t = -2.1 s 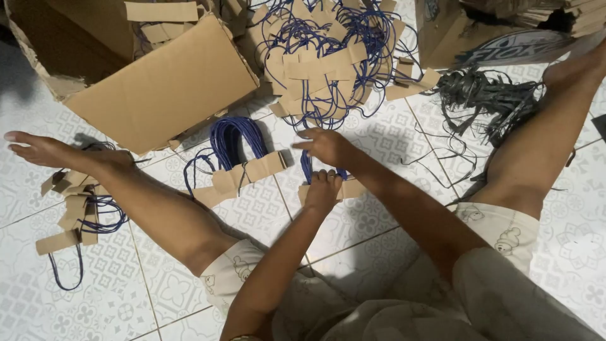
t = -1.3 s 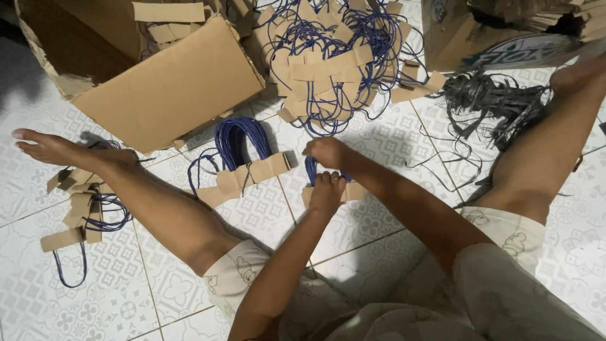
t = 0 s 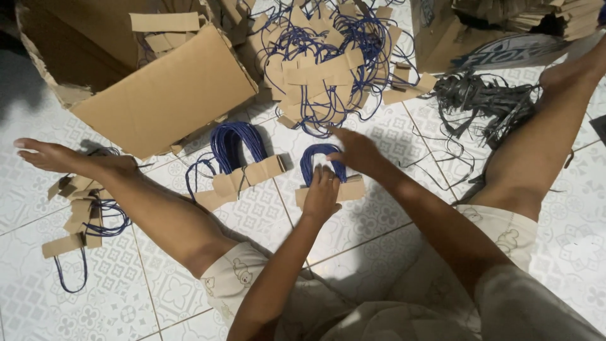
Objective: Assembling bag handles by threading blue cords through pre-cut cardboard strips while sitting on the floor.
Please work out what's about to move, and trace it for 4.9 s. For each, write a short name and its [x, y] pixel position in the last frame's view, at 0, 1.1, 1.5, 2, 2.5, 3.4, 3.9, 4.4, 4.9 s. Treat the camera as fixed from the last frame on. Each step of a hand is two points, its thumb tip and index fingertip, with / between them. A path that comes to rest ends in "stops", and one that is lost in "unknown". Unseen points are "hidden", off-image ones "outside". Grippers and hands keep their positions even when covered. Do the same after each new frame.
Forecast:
cardboard strip with blue cord handle: [317, 75] [317, 75] [317, 75] [317, 75] [317, 75] [309, 72] [316, 171] [302, 175] [306, 178]
left hand: [339, 207]/[332, 179] [308, 206]/[297, 186] [302, 198]/[297, 187] [338, 216]/[321, 170] [342, 214]/[330, 176] [326, 174]/[326, 155] [318, 166]/[311, 151] [279, 168]/[300, 162] [300, 175]/[312, 159]
right hand: [326, 158]/[329, 128] [353, 196]/[345, 175] [354, 192]/[345, 176] [342, 211]/[339, 167] [341, 184]/[340, 167] [341, 80]/[340, 76] [364, 121]/[359, 124] [330, 203]/[339, 179] [346, 183]/[355, 165]

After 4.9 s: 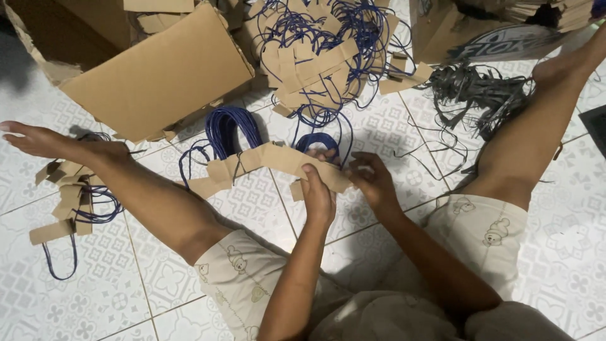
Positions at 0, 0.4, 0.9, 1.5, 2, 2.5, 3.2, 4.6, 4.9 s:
cardboard strip with blue cord handle: [307, 167] [315, 177] [318, 180] [335, 183] [336, 188] [331, 203] [333, 212] [328, 184] [331, 179]
left hand: [302, 163]/[313, 149] [321, 168]/[322, 157] [348, 174]/[335, 160] [313, 185]/[310, 177] [321, 193]/[314, 187] [298, 184]/[320, 184] [288, 176]/[302, 179] [316, 188]/[308, 176] [331, 183]/[332, 169]
right hand: [347, 173]/[356, 155] [348, 178]/[357, 170] [351, 169]/[352, 165] [360, 172]/[360, 161] [355, 181]/[356, 175] [354, 189]/[352, 184] [354, 197]/[352, 190] [341, 179]/[343, 174] [340, 178]/[340, 172]

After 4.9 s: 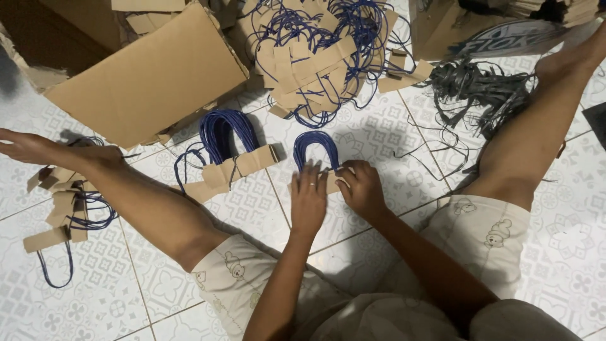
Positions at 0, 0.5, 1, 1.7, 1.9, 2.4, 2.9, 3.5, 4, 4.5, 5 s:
cardboard strip with blue cord handle: [324, 60] [324, 60] [324, 60] [324, 60] [324, 60] [324, 60] [324, 60] [324, 60] [324, 60] [324, 60] [322, 76]
left hand: [326, 184]/[327, 170] [335, 198]/[324, 169] [340, 200]/[326, 170] [344, 198]/[328, 173] [342, 195]/[327, 172] [310, 191]/[288, 175] [306, 189]/[285, 177] [298, 193]/[297, 183] [357, 210]/[336, 172] stops
right hand: [335, 180]/[336, 174] [345, 192]/[339, 172] [350, 193]/[343, 170] [347, 189]/[344, 170] [346, 191]/[344, 169] [373, 157]/[375, 150] [340, 183]/[356, 157] [351, 194]/[347, 173] [350, 152]/[349, 133] [347, 106]/[347, 108] [332, 123]/[334, 124]

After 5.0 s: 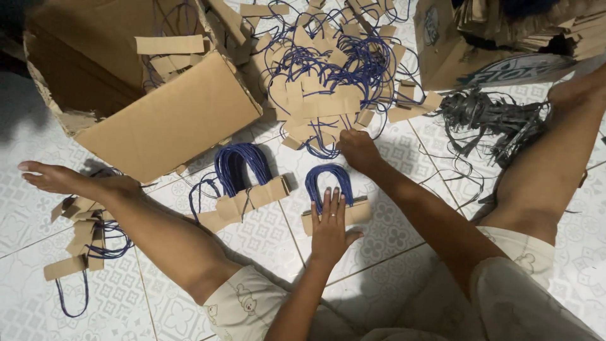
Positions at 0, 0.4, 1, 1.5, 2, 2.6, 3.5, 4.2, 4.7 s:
cardboard strip with blue cord handle: [331, 102] [340, 106] [346, 211] [313, 210] [316, 215] [330, 228] [338, 237] stops
cardboard strip with blue cord handle: hidden hidden [376, 157] [369, 144] stops
left hand: [364, 235]/[343, 195] [359, 212]/[341, 183] [334, 208]/[339, 182] [278, 195]/[285, 178] [280, 206]/[294, 197] [261, 223]/[307, 198] [308, 215]/[307, 216] [312, 212]/[319, 211] [312, 212]/[318, 209]
right hand: [341, 146]/[343, 147] [363, 116]/[361, 112] [386, 158]/[382, 150] [339, 238]/[342, 188] [345, 219]/[360, 180] [353, 226]/[352, 216] [358, 238]/[355, 228] [349, 204]/[348, 195] [349, 222]/[353, 190]

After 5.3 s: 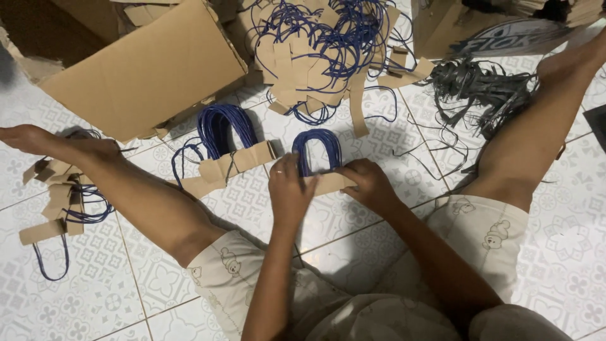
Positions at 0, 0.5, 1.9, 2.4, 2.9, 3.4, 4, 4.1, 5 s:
cardboard strip with blue cord handle: [358, 108] [358, 108] [358, 108] [358, 108] [358, 108] [358, 108] [358, 108] [364, 109] [370, 143]
left hand: [319, 177]/[296, 152] [326, 189]/[323, 165] [339, 190]/[324, 169] [327, 201]/[316, 151] [295, 184]/[292, 178] [290, 178]/[268, 177] [301, 184]/[279, 174] [308, 190]/[287, 174] [318, 168]/[324, 151]
right hand: [343, 189]/[336, 168] [341, 190]/[335, 165] [358, 167]/[362, 154] [344, 197]/[345, 156] [345, 185]/[343, 168] [365, 149]/[368, 153] [360, 138]/[369, 129] [356, 140]/[372, 123] [356, 181]/[363, 168]

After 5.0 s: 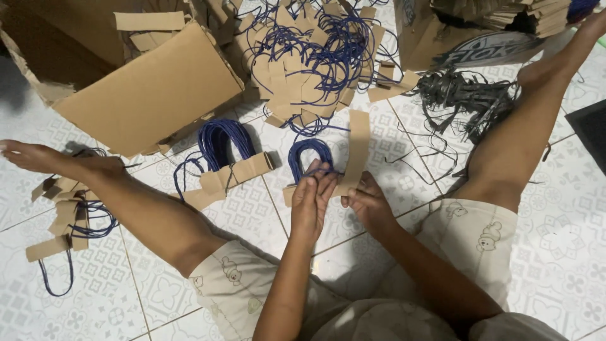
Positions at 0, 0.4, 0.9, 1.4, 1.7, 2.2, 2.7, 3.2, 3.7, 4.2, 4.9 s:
cardboard strip with blue cord handle: [357, 152] [332, 172] [338, 171] [340, 168] [339, 173] [345, 198] [339, 197] [331, 205] [326, 195] [320, 193] [319, 190]
left hand: [312, 178]/[318, 161] [300, 177]/[312, 173] [291, 183]/[302, 169] [269, 182]/[280, 165] [263, 181]/[276, 174] [274, 201]/[286, 194] [319, 203]/[312, 190] [285, 201]/[291, 190] [313, 209]/[299, 188] [306, 201]/[297, 182] [315, 205]/[308, 177]
right hand: [350, 190]/[355, 177] [337, 208]/[337, 195] [341, 201]/[340, 191] [349, 198]/[351, 188] [350, 204]/[346, 193] [339, 193]/[341, 191] [336, 189]/[347, 189] [343, 189]/[347, 185] [348, 189]/[356, 177] [337, 191]/[336, 177] [330, 202]/[324, 181]

